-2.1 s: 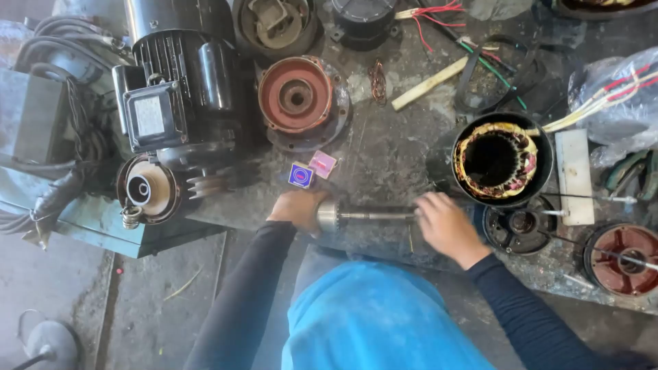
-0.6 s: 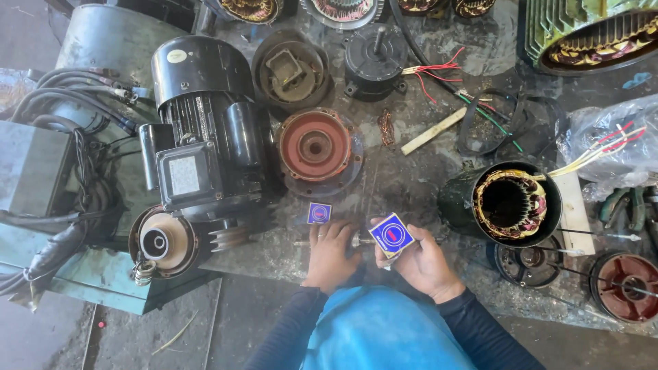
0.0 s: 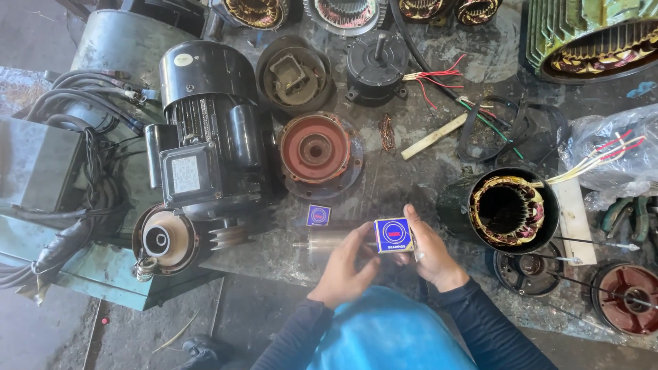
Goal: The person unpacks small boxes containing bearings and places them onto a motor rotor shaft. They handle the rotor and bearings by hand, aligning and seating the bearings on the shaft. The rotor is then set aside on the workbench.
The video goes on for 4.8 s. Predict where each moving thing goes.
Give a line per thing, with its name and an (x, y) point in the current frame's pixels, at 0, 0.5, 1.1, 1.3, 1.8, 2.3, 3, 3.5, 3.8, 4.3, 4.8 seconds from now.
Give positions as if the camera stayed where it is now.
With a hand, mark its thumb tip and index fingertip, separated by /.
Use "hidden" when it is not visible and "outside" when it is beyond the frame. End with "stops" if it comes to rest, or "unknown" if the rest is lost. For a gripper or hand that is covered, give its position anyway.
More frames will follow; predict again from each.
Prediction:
larger blue and pink bearing box: (394, 235) (389, 244) (390, 242) (389, 242) (379, 237) (370, 259) (376, 255) (374, 255) (389, 259) (386, 245) (390, 249)
left hand: (378, 261)/(372, 221) (389, 263)/(375, 228) (386, 253)/(375, 231) (386, 252)/(375, 228) (377, 248)/(370, 231) (385, 264)/(387, 250) (384, 264)/(373, 257) (384, 266)/(380, 256) (390, 278)/(393, 272) (369, 223)/(401, 209) (376, 233)/(407, 214)
right hand: (411, 207)/(394, 246) (401, 220)/(381, 222) (390, 257)/(385, 230) (387, 256)/(382, 229) (383, 245)/(381, 227) (382, 266)/(380, 253) (380, 261)/(379, 251) (380, 259)/(376, 248) (400, 257)/(396, 250) (389, 243)/(395, 244) (401, 242)/(400, 250)

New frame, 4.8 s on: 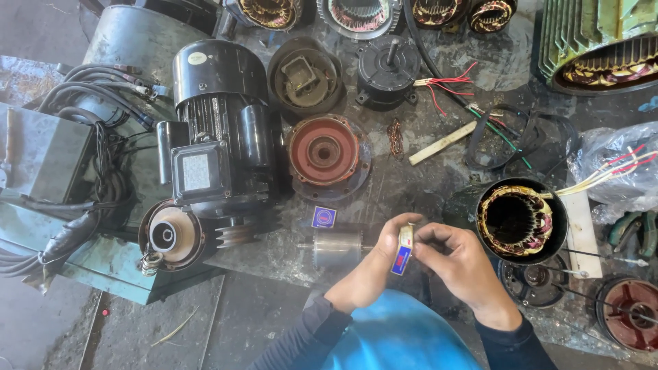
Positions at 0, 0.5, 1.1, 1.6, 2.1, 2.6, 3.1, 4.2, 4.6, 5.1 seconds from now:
larger blue and pink bearing box: (403, 252) (392, 238) (386, 217) (403, 225) (384, 220) (405, 240) (412, 228) (393, 239) (396, 239) (396, 231)
left hand: (391, 236)/(420, 218) (385, 217)/(386, 207) (367, 207)/(360, 214) (398, 224)/(390, 217) (377, 211)/(374, 209) (401, 220)/(410, 222) (420, 268)/(418, 210) (398, 247)/(400, 254) (396, 243)/(398, 225) (406, 249)/(398, 208)
right hand: (412, 246)/(411, 254) (394, 260)/(400, 269) (385, 267)/(390, 273) (428, 237)/(423, 248) (390, 284)/(386, 285) (398, 255)/(410, 220) (414, 238)/(425, 215) (412, 248)/(409, 248) (417, 239)/(410, 251) (426, 237)/(422, 232)

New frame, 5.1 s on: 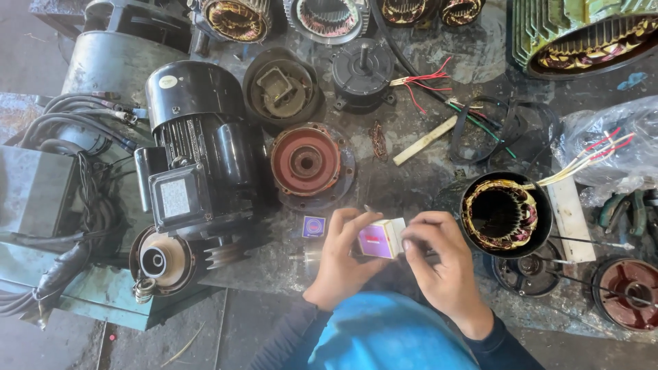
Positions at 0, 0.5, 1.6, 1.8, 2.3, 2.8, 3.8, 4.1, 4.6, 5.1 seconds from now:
larger blue and pink bearing box: (379, 239) (381, 237) (379, 237) (376, 233) (379, 233) (383, 240) (370, 204) stops
left hand: (392, 256)/(379, 216) (386, 247)/(384, 215) (379, 261)/(383, 221) (382, 257)/(380, 215) (389, 256)/(377, 214) (391, 266)/(383, 217) (402, 246)/(403, 233) (399, 243)/(400, 232) (393, 233)/(402, 232) (404, 243)/(404, 242)
right hand: (408, 243)/(404, 239) (396, 255)/(408, 260) (392, 230)/(380, 231) (390, 239)/(384, 224) (395, 239)/(393, 234) (399, 241)/(395, 243) (421, 250)/(416, 236) (410, 224)/(405, 235) (424, 223)/(413, 229) (406, 245)/(412, 262)

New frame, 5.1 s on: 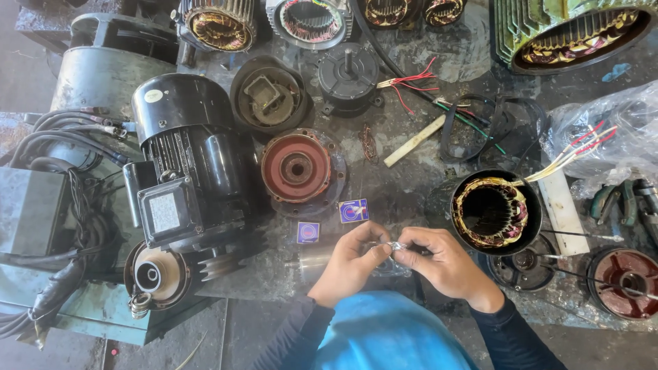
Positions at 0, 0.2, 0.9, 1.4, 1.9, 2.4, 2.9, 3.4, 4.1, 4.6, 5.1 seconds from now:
steel motor rotor with shaft: (314, 264) (314, 264) (314, 264) (314, 264) (314, 264) (314, 264) (314, 264) (367, 261) (347, 273) (333, 277) (320, 282)
steel ball bearing: (392, 257) (397, 269) (394, 272) (363, 233) (400, 248) (398, 246) (407, 242) (428, 265) (438, 260) (425, 269) (410, 270)
small clear plastic wrapper: (394, 255) (397, 265) (393, 267) (378, 248) (394, 243) (385, 246) (370, 182) (364, 174) stops
left hand: (392, 247)/(393, 246) (394, 253)/(396, 253) (397, 244)/(402, 253) (355, 205)/(357, 215) (397, 243)/(389, 207) (380, 248)/(383, 225) (373, 206)/(363, 191) (341, 289)/(339, 234) (333, 286)/(332, 247) stops
right hand: (393, 249)/(401, 266) (400, 251)/(406, 268) (397, 251)/(407, 263) (394, 271)/(411, 283) (410, 228)/(391, 216) (402, 233)/(390, 229) (422, 245)/(408, 223) (427, 266)/(428, 250) (433, 276)/(437, 247) (419, 288)/(421, 257) (407, 287)/(406, 258)

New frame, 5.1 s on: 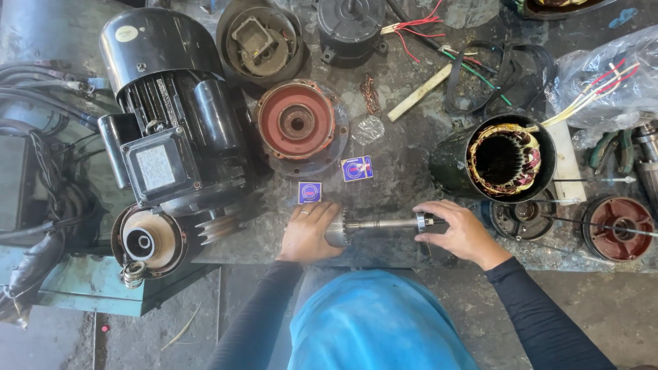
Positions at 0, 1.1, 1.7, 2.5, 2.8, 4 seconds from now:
steel motor rotor with shaft: (351, 225) (355, 224) (356, 218) (359, 215) stops
larger blue and pink bearing box: (357, 169) (357, 169) (357, 169) (355, 168) (353, 162) (384, 180)
steel ball bearing: (421, 222) (392, 222) (392, 215) stops
small clear plastic wrapper: (367, 129) (367, 129) (367, 129) (367, 129) (367, 129) (376, 158)
left hand: (339, 246)/(339, 206) (342, 244)/(343, 207) (343, 242)/(343, 203) (343, 243)/(346, 200) (342, 243)/(345, 198) (351, 240)/(347, 195)
right hand: (418, 240)/(416, 211) (383, 236)/(383, 212) (397, 227)/(394, 206) (373, 184)/(371, 160) (361, 178)/(356, 152) (383, 172)/(390, 167)

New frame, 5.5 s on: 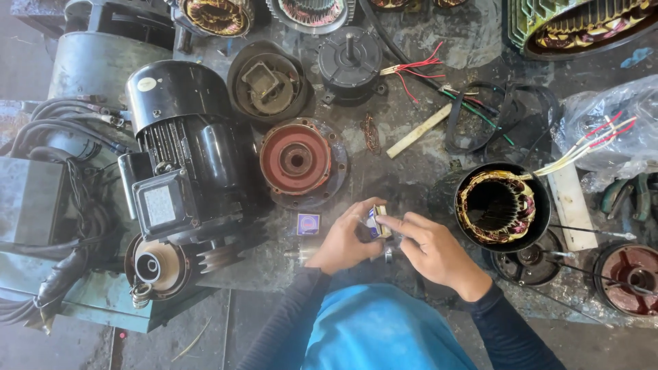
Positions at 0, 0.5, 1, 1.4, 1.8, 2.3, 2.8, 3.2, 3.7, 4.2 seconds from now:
steel motor rotor with shaft: (311, 253) (311, 253) (311, 253) (311, 253) (311, 253) (311, 253) (311, 253) (311, 253) (327, 242) (335, 243)
larger blue and pink bearing box: (377, 222) (374, 235) (367, 234) (371, 235) (383, 233) (379, 221) (372, 214) (392, 179) (388, 166) (388, 166)
small clear plastic wrapper: hidden (412, 236) (390, 229) (377, 225) hidden hidden hidden hidden hidden hidden
left hand: (385, 249)/(384, 202) (381, 258)/(378, 214) (372, 250)/(374, 216) (375, 255)/(374, 218) (386, 254)/(382, 208) (383, 246)/(373, 206) (374, 238)/(366, 197) (333, 235)/(327, 220) (334, 276)/(329, 231) (334, 277)/(331, 232)
right hand: (408, 239)/(379, 222) (426, 237)/(417, 217) (382, 268)/(373, 235) (386, 251)/(371, 231) (382, 249)/(375, 220) (378, 250)/(382, 244) (370, 225)/(372, 208) (395, 220)/(391, 200) (390, 262)/(395, 252) (394, 260)/(398, 255)

